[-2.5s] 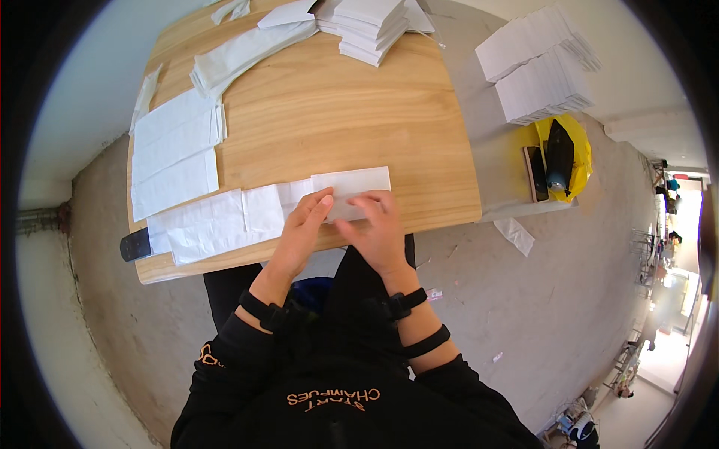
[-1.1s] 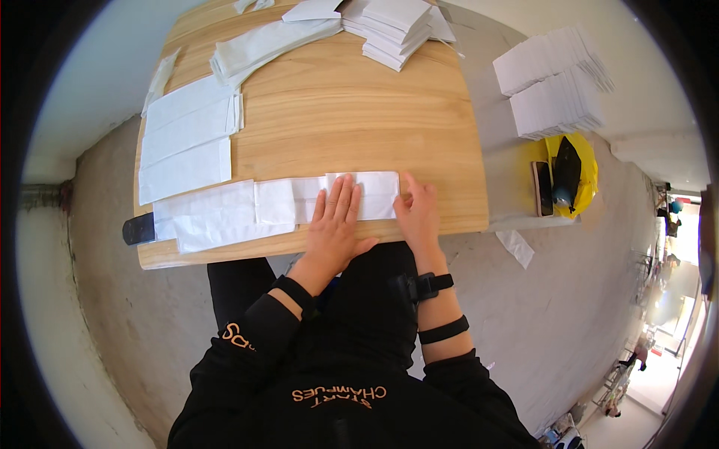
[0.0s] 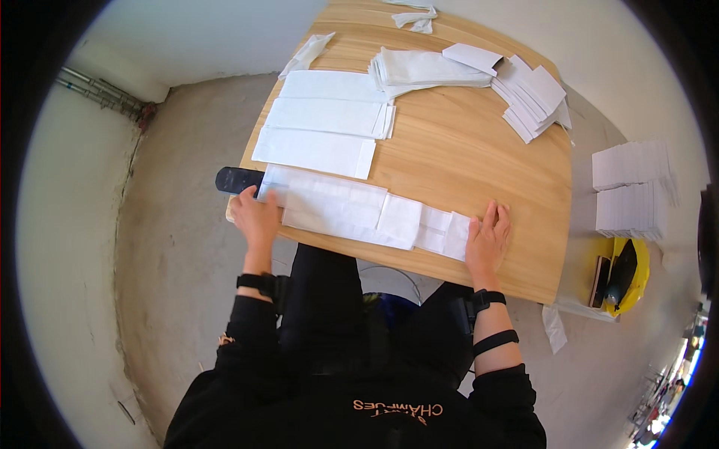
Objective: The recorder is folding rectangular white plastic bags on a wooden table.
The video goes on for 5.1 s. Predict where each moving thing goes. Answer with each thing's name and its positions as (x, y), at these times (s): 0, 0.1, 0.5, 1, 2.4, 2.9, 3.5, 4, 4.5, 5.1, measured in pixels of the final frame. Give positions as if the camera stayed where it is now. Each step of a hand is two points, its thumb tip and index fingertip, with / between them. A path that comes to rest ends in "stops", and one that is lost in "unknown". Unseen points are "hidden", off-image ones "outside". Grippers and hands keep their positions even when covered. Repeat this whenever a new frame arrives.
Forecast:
white plastic bag: (362, 210) (365, 209) (383, 218) (454, 235) (481, 245) (462, 238) (490, 247) stops
left hand: (272, 194)/(257, 186) (263, 192)/(247, 188) (307, 186)/(300, 180) (440, 265)/(457, 230) (420, 244)/(425, 238) (386, 226)/(382, 225) (474, 261)/(474, 249) (438, 270)/(450, 234) (454, 275)/(459, 227) (455, 280)/(454, 222)
right hand: (474, 220)/(494, 202) (476, 220)/(496, 204) (479, 225)/(488, 213) (502, 243)/(492, 237) (457, 242)/(456, 231) (440, 248)/(450, 219) (487, 234)/(486, 229) (491, 238)/(504, 225) (493, 240)/(506, 226) (487, 259)/(497, 239)

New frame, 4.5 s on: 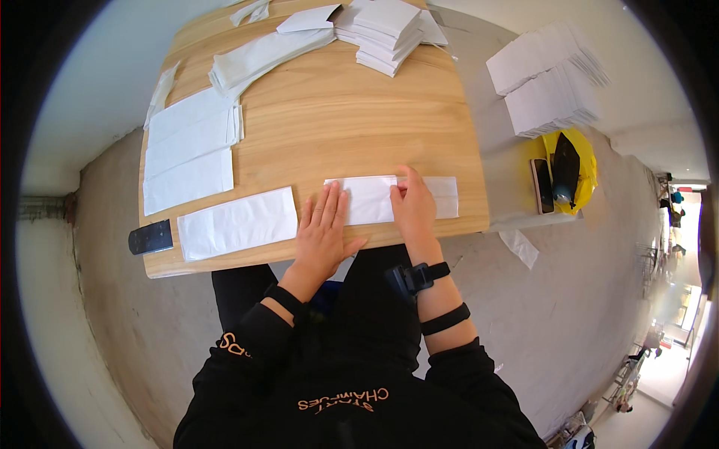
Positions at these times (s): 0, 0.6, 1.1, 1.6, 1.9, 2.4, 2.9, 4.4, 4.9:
left hand: (363, 240)/(344, 192) (367, 245)/(338, 189) (343, 242)/(341, 188) (340, 232)/(339, 189) (341, 237)/(340, 191) (341, 233)/(339, 194) (277, 238)/(273, 223) (286, 233)/(284, 228) (287, 235)/(286, 229)
right hand: (392, 189)/(402, 170) (394, 211)/(395, 186) (397, 209)/(396, 184) (395, 208)/(392, 184) (393, 212)/(391, 186) (397, 215)/(393, 185) (402, 209)/(396, 185) (292, 232)/(296, 220) (296, 232)/(300, 219)

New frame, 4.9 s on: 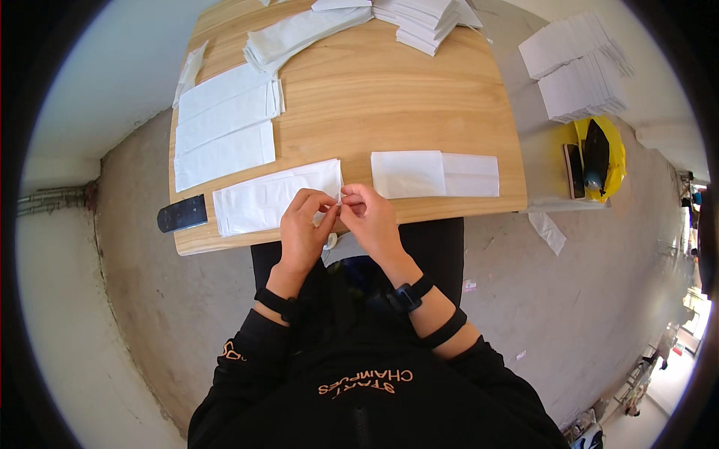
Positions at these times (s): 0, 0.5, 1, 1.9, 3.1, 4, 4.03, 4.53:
white plastic bag: (433, 174) (433, 174) (433, 174) (433, 174) (466, 174) (421, 168) (412, 166) (409, 174)
white plastic bag: (277, 196) (293, 196) (329, 181) (315, 176) (313, 186) stops
left hand: (331, 208)/(331, 202) (272, 214)/(267, 209) (266, 189)/(272, 173) (174, 201)/(177, 188) (356, 226)/(348, 175) (380, 205)/(366, 167) (382, 198)/(371, 166) (380, 179)/(382, 174)
right hand: (341, 205)/(344, 192) (343, 202)/(350, 194) (403, 174)/(407, 171) (441, 178)/(445, 177) (463, 184)/(481, 173) (419, 182)/(427, 175) (415, 185)/(422, 176) (433, 181)/(438, 168)

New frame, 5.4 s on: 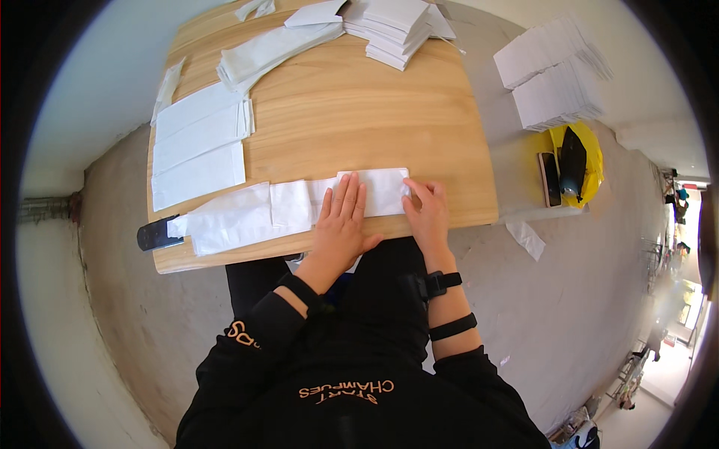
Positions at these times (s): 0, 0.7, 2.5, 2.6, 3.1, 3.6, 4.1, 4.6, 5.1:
white plastic bag: (286, 205) (286, 205) (377, 182) (382, 182) (397, 189) (394, 191) (391, 191) (388, 192) (365, 196)
left hand: (378, 236)/(364, 184) (370, 232)/(356, 190) (312, 220)/(290, 192) (311, 220)/(290, 192) (319, 219)/(320, 210) (319, 219)/(320, 210) (319, 218)/(319, 209) (318, 215)/(316, 208) (281, 217)/(279, 221)
right hand: (406, 200)/(408, 182) (362, 192)/(368, 179) (430, 173)/(437, 160) (436, 172)/(443, 158) (460, 181)/(467, 173) (451, 187)/(459, 179) (454, 184)/(464, 173) (368, 201)/(363, 188) (351, 214)/(353, 178)

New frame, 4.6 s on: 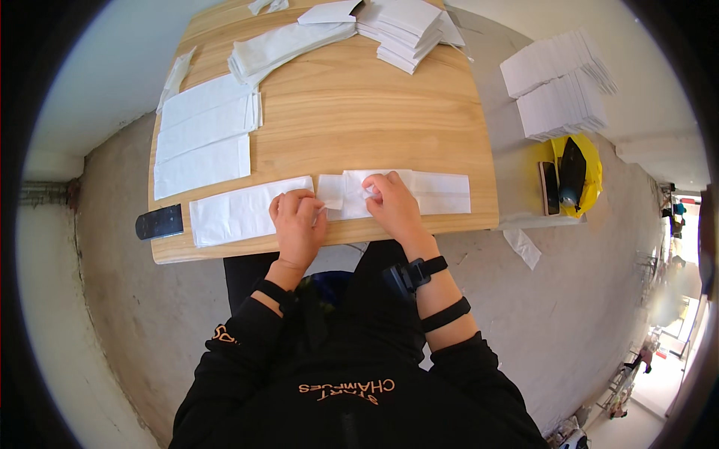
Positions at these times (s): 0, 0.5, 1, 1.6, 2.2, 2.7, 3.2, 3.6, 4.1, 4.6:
white plastic bag: (391, 193) (369, 196) (369, 195) (368, 195) (367, 194) (369, 195) (400, 192) stops
left hand: (321, 212)/(320, 204) (284, 212)/(281, 215) (285, 199)/(283, 202) (285, 196)/(283, 200) (276, 191)/(279, 195) (277, 195)/(277, 198) (349, 187)/(345, 189) (395, 232)/(387, 205) (345, 234)/(343, 202) (365, 247)/(355, 193)
right hand: (372, 200)/(367, 187) (354, 212)/(359, 176) (348, 217)/(350, 164) (348, 206)/(348, 165) (351, 211)/(343, 178) (354, 198)/(349, 184) (363, 191)/(362, 177) (380, 184)/(398, 167) (400, 184)/(419, 164) (403, 187)/(417, 168)

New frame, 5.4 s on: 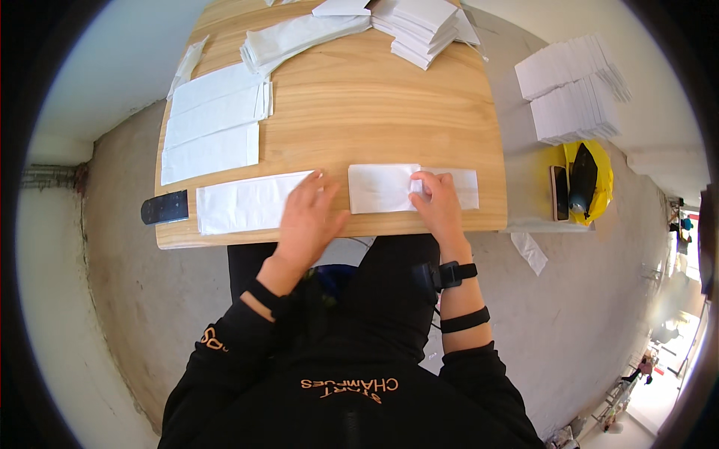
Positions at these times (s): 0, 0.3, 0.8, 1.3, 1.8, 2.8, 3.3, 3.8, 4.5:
white plastic bag: (407, 187) (407, 187) (407, 187) (407, 187) (407, 187) (407, 187) (407, 187) (407, 187) (454, 188)
white plastic bag: (253, 203) (253, 203) (253, 203) (257, 201) (307, 197) (281, 178) (290, 196) (300, 198) (302, 196)
left hand: (345, 217)/(337, 184) (305, 227)/(305, 211) (304, 216)/(304, 214) (305, 217)/(304, 211) (262, 201)/(262, 200) (143, 191)/(148, 181) (161, 223)/(165, 216) (306, 224)/(292, 177) (337, 242)/(322, 187)
right hand: (412, 197)/(415, 180) (419, 192)/(422, 176) (367, 208)/(366, 198) (315, 218)/(319, 213) (369, 202)/(371, 200) (417, 203)/(418, 205) (416, 201)/(419, 203) (419, 203)/(420, 206) (463, 196)/(477, 195)

